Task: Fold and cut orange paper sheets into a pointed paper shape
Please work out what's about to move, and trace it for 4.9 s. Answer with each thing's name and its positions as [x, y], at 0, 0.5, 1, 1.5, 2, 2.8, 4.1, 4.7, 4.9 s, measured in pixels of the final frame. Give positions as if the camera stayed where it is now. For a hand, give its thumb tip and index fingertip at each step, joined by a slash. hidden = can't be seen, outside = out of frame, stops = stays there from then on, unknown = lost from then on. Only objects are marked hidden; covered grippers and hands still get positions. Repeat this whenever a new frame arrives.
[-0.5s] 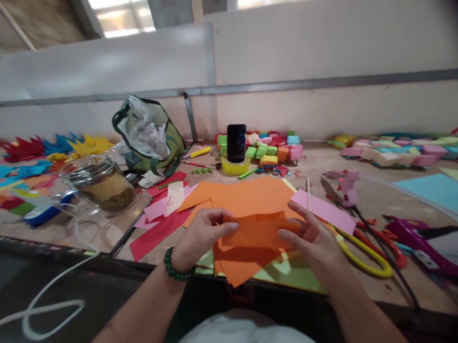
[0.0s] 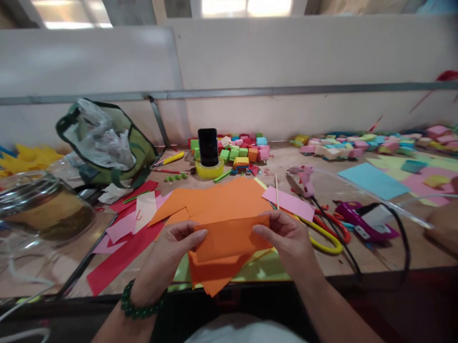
left hand: [207, 232]/[203, 237] [206, 232]/[203, 237] [202, 235]/[199, 236] [205, 235]/[202, 238] [203, 230]/[200, 213] [203, 243]/[220, 244] [213, 264]/[219, 267] [179, 275]/[201, 261] [185, 270]/[201, 265]
right hand: [254, 228]/[259, 220] [255, 226]/[260, 218] [260, 225]/[262, 223] [261, 223]/[264, 222] [255, 221]/[259, 216] [244, 227]/[241, 216] [257, 259]/[245, 268] [282, 257]/[264, 265] [267, 250]/[251, 258]

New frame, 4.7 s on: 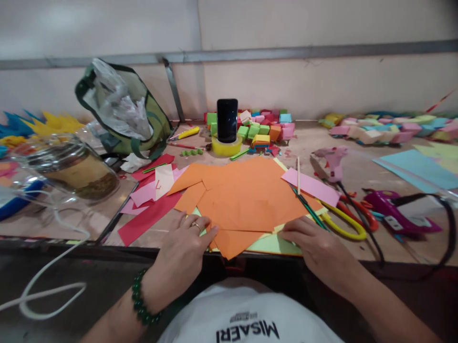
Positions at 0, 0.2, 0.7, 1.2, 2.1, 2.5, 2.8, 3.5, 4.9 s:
creased orange paper square: [243, 214] [245, 214] [238, 210] [244, 223] [237, 213] [236, 214] [237, 215] [242, 215] [243, 225]
left hand: [198, 240]/[218, 231] [204, 236]/[218, 234] [221, 217]/[214, 190] [231, 237]/[240, 228] [214, 220]/[209, 219] [217, 229]/[229, 221] [235, 247]/[234, 231] [211, 239]/[218, 228] [222, 250]/[240, 232]
right hand: [302, 237]/[282, 242] [289, 229]/[270, 234] [272, 230]/[259, 239] [270, 227]/[260, 229] [262, 212]/[264, 204] [253, 234]/[240, 232] [262, 233]/[246, 233] [302, 232]/[276, 227] [289, 236]/[264, 229]

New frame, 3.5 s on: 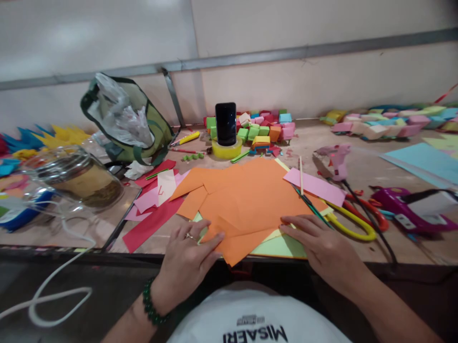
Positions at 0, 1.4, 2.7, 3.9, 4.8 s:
creased orange paper square: [244, 218] [245, 228] [249, 211] [250, 223] [243, 209]
left hand: [213, 243]/[220, 231] [224, 254]/[242, 236] [207, 232]/[223, 231] [216, 234]/[231, 227] [216, 222]/[213, 227]
right hand: [307, 234]/[280, 229] [293, 238]/[266, 232] [295, 226]/[277, 229] [281, 238]/[261, 235] [267, 210]/[266, 196]

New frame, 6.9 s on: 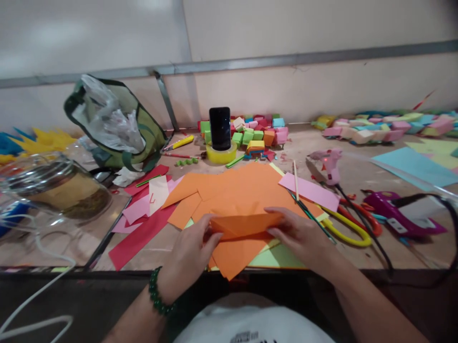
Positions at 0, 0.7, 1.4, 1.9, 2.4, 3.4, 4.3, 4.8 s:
creased orange paper square: [244, 224] [241, 222] [242, 215] [245, 221] [240, 235] [238, 220] [246, 214] [240, 221]
left hand: [217, 234]/[221, 220] [218, 230]/[231, 215] [199, 233]/[209, 225] [217, 230]/[222, 198] [221, 253]/[235, 236] [219, 223]/[227, 204] [221, 221]/[235, 208] [243, 268]/[238, 242]
right hand: [274, 230]/[264, 212] [267, 220]/[259, 205] [288, 232]/[269, 232] [289, 232]/[271, 226] [271, 235]/[262, 239] [267, 222]/[253, 215] [294, 228]/[291, 210] [272, 243]/[252, 249]

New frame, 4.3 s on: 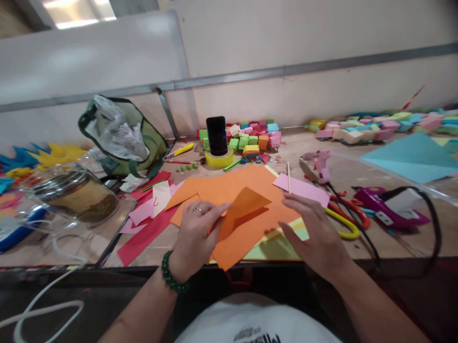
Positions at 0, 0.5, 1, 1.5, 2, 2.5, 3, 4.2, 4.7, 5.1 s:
creased orange paper square: [240, 210] [236, 218] [233, 221] [235, 222] [235, 221] [235, 219] [237, 218] [238, 218] [238, 214] [241, 215]
left hand: [218, 217]/[229, 205] [238, 260]/[235, 237] [237, 264]/[235, 247] [233, 260]/[233, 249] [237, 258]/[236, 243] [239, 261]/[240, 246] [239, 261]/[240, 249] [257, 280]/[247, 250] [242, 246]/[240, 237] [219, 222]/[230, 216]
right hand: [284, 221]/[279, 204] [265, 237]/[247, 243] [248, 227]/[254, 232] [243, 224]/[250, 226] [245, 225]/[249, 226] [243, 230]/[246, 218] [268, 220]/[263, 205] [278, 218]/[271, 203] [268, 211]/[259, 213] [257, 233]/[253, 239]

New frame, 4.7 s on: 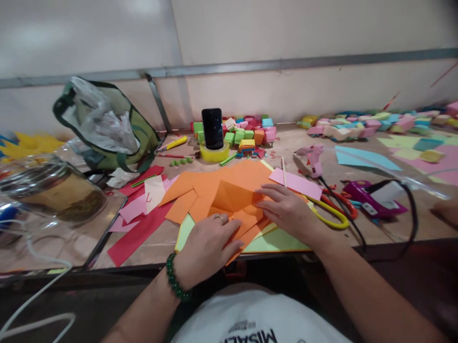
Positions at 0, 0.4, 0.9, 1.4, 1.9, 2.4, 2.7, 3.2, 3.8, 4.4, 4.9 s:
left hand: [242, 240]/[239, 231] [218, 217]/[229, 210] [236, 251]/[232, 234] [235, 252]/[231, 227] [234, 253]/[232, 234] [238, 256]/[235, 234] [239, 257]/[235, 234] [256, 266]/[242, 232] [247, 229]/[240, 230] [218, 218]/[225, 221] [209, 236]/[224, 229]
right hand: [266, 204]/[257, 206] [257, 227]/[252, 232] [256, 233]/[243, 235] [244, 215]/[246, 219] [243, 214]/[247, 218] [242, 214]/[248, 216] [247, 221]/[248, 197] [266, 213]/[251, 210] [271, 215]/[260, 204] [263, 221]/[252, 225] [242, 227]/[242, 231]

